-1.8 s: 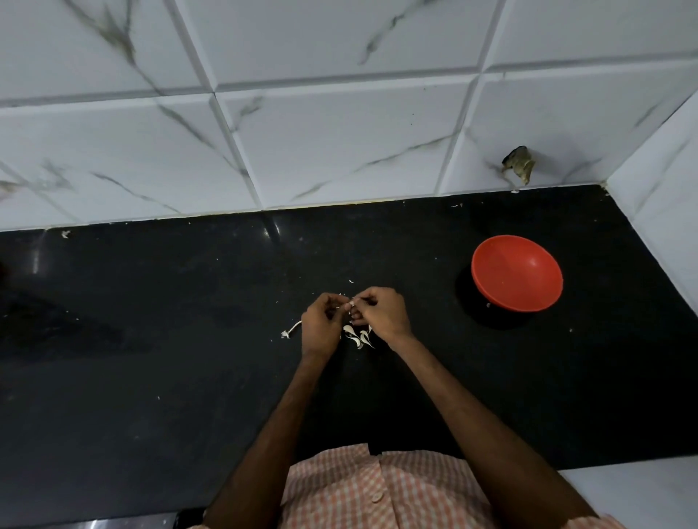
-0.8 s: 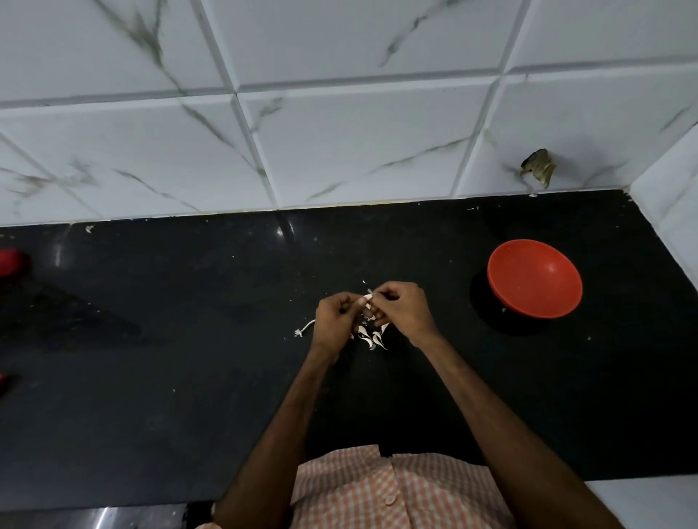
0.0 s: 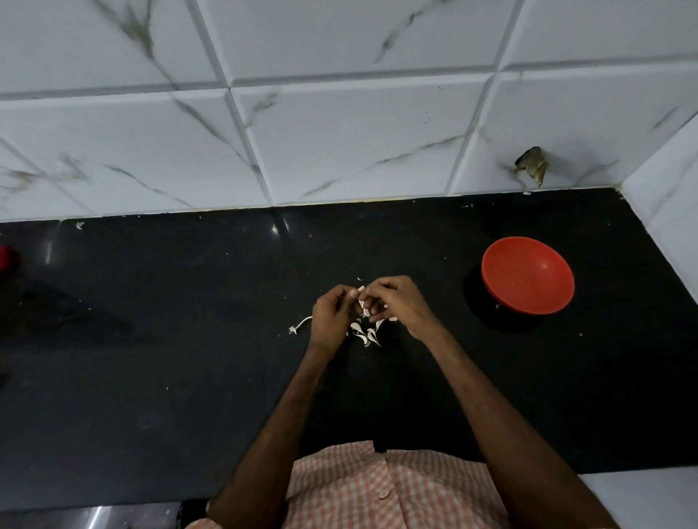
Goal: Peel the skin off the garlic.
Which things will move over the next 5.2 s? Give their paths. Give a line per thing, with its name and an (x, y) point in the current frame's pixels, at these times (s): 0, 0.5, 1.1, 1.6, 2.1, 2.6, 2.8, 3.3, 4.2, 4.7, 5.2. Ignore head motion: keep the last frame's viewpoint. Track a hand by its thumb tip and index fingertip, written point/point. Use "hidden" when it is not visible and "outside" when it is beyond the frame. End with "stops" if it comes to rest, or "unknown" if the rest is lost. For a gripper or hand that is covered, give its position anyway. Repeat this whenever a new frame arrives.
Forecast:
left hand: (355, 292)/(362, 300) (353, 291)/(362, 299) (354, 293)/(363, 303) (357, 289)/(366, 294) (354, 288)/(360, 286) (360, 292)/(365, 295) (370, 306)/(374, 311) (358, 302)/(366, 313) (360, 288)/(361, 305) (363, 290)/(361, 306) (370, 287)/(364, 305)
right hand: (367, 292)/(361, 301) (363, 290)/(366, 284) (363, 292)/(368, 283) (365, 288)/(371, 279) (369, 285)/(364, 286) (369, 285)/(366, 298) (352, 281)/(352, 292) (356, 298)/(356, 291) (370, 291)/(371, 287) stops

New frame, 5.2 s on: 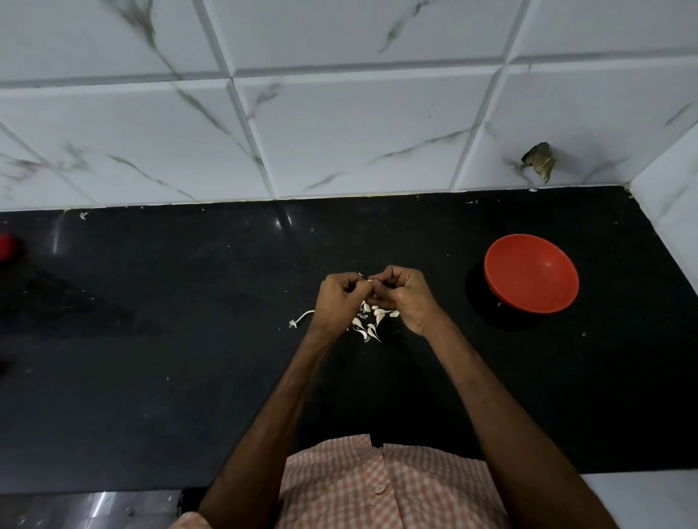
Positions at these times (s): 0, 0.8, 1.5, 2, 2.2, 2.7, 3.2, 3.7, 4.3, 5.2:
small garlic clove: (369, 280) (368, 274) (382, 260) (369, 265) (368, 266) (366, 275) (368, 270) (369, 261) (364, 262) (371, 254)
left hand: (370, 282)/(363, 301) (365, 277)/(364, 294) (364, 280)/(367, 294) (360, 261)/(365, 261) (359, 265)/(365, 266) (360, 273)/(361, 274) (359, 266)/(366, 274) (353, 263)/(359, 260) (356, 263)/(357, 269) (361, 254)/(361, 254)
right hand: (371, 287)/(370, 285) (370, 275)/(364, 275) (383, 257)/(372, 261) (374, 261)/(367, 271) (373, 263)/(372, 273) (370, 272)/(373, 272) (372, 268)/(371, 265) (377, 259)/(373, 258) (367, 261)/(369, 257) (376, 249)/(369, 252)

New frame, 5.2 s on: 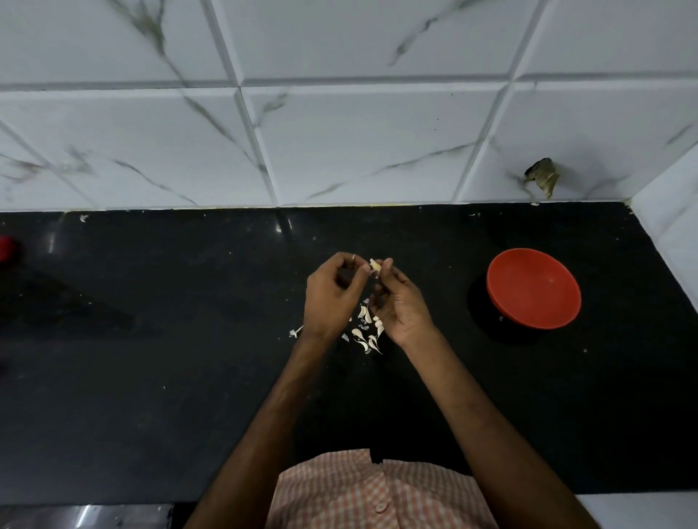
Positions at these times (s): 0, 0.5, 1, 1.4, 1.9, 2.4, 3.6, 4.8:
small garlic clove: (375, 266) (371, 270) (372, 265) (374, 262) (369, 276) (363, 278) stops
left hand: (366, 267)/(366, 266) (364, 268)/(365, 270) (363, 267)/(362, 274) (368, 267)/(364, 257) (360, 272)/(363, 275) (357, 273)/(358, 281) (351, 269)/(356, 280) (348, 283)/(357, 288)
right hand: (381, 262)/(374, 264) (377, 268)/(372, 271) (376, 262)/(370, 264) (381, 259)/(371, 260) (373, 267)/(370, 272) (372, 274)/(370, 277) (372, 271)/(368, 272) (352, 274)/(359, 277)

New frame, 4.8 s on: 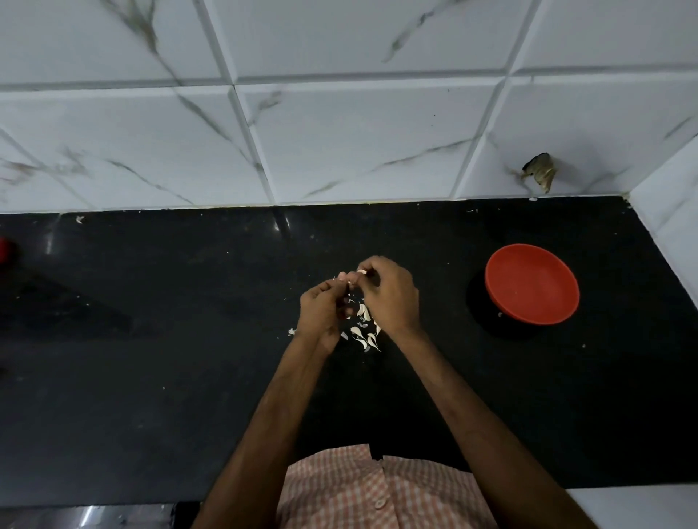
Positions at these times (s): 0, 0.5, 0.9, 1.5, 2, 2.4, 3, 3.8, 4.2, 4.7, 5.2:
small garlic clove: (359, 273) (353, 276) (351, 272) (351, 268) (352, 268) (340, 265) (339, 267) (343, 269) stops
left hand: (346, 281)/(355, 286) (345, 279)/(350, 272) (343, 276)/(348, 266) (343, 275)/(341, 263) (343, 278)/(345, 269) (335, 274)/(327, 261) (335, 274)/(328, 261) (337, 271)/(344, 260) (336, 273)/(343, 266) (341, 275)/(348, 273) (339, 273)/(347, 270)
right hand: (350, 272)/(356, 275) (355, 268)/(344, 276) (355, 269)/(349, 276) (353, 262)/(346, 272) (358, 261)/(349, 270) (358, 284)/(364, 283) (349, 263)/(343, 258) (345, 272)/(335, 274) (351, 270)/(353, 263) (344, 275)/(349, 272) (359, 273)/(358, 272)

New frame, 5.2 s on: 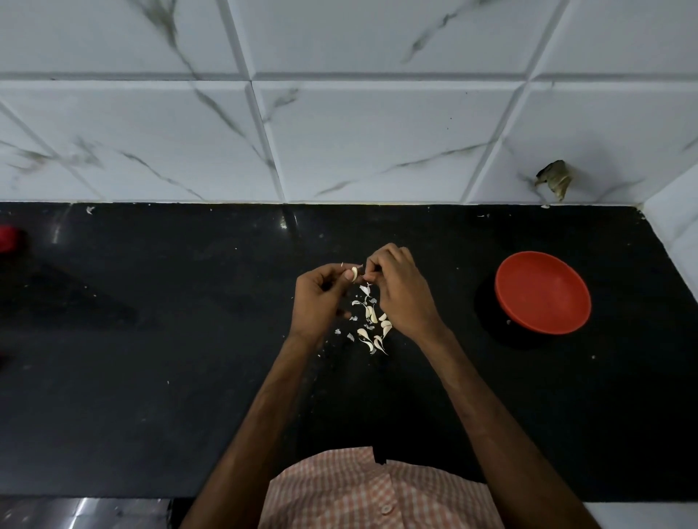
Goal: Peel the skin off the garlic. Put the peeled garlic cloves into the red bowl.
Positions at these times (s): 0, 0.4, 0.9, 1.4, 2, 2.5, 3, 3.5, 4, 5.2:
small garlic clove: (354, 273) (349, 270) (344, 264) (384, 261) (524, 291) (510, 294) stops
unpeeled garlic clove: hidden hidden hidden (400, 307) (400, 307) (400, 307) (400, 307) (399, 312) (386, 303) (385, 301)
left hand: (350, 273)/(358, 271) (344, 270)/(350, 261) (338, 265)/(340, 254) (380, 257)/(379, 249) (450, 277)/(455, 293) (387, 314)/(400, 323) (371, 347)/(373, 339) (359, 321)/(365, 318) (383, 308)/(385, 303) (381, 306)/(383, 311)
right hand: (370, 275)/(369, 274) (386, 259)/(379, 251) (384, 288)/(366, 261) (393, 261)/(386, 257) (524, 298)/(524, 290) (475, 287)/(467, 278) (400, 319)/(392, 313) (399, 316)/(394, 308) (387, 307)/(387, 303) (398, 296)/(389, 298)

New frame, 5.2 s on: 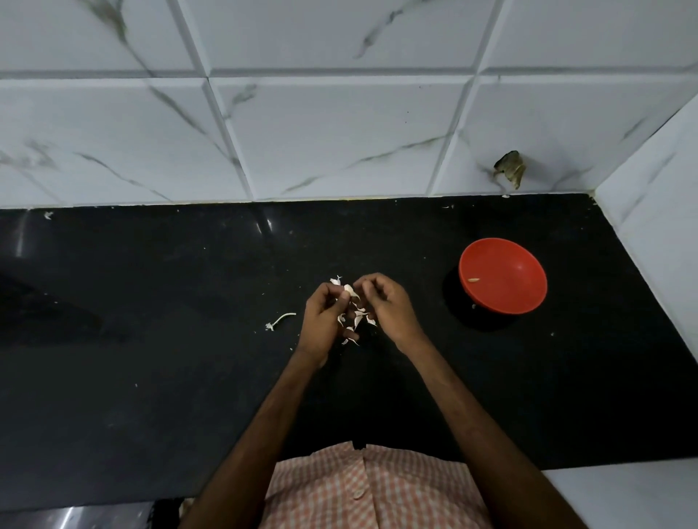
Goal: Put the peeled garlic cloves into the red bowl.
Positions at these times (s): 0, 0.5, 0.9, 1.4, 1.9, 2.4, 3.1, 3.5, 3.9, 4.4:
unpeeled garlic clove: (349, 289) (350, 286) (353, 286) (351, 281) (346, 277) (347, 271) (348, 274) (347, 273) (348, 274) (354, 282)
left hand: (347, 295)/(349, 300) (344, 290)/(348, 290) (347, 289)/(353, 289) (346, 285)/(351, 285) (343, 284)/(346, 283) (342, 279)/(347, 273) (349, 282)/(346, 275) (352, 280)/(346, 271) (348, 282)/(348, 274) (348, 288)/(351, 278)
right hand: (363, 285)/(355, 287) (358, 291)/(363, 278) (356, 287)/(361, 274) (355, 280)/(354, 272) (356, 280)/(349, 273) (358, 274)/(365, 252) (370, 268)/(361, 268) (359, 273)/(359, 268) (358, 276)/(353, 279) (360, 286)/(354, 289)

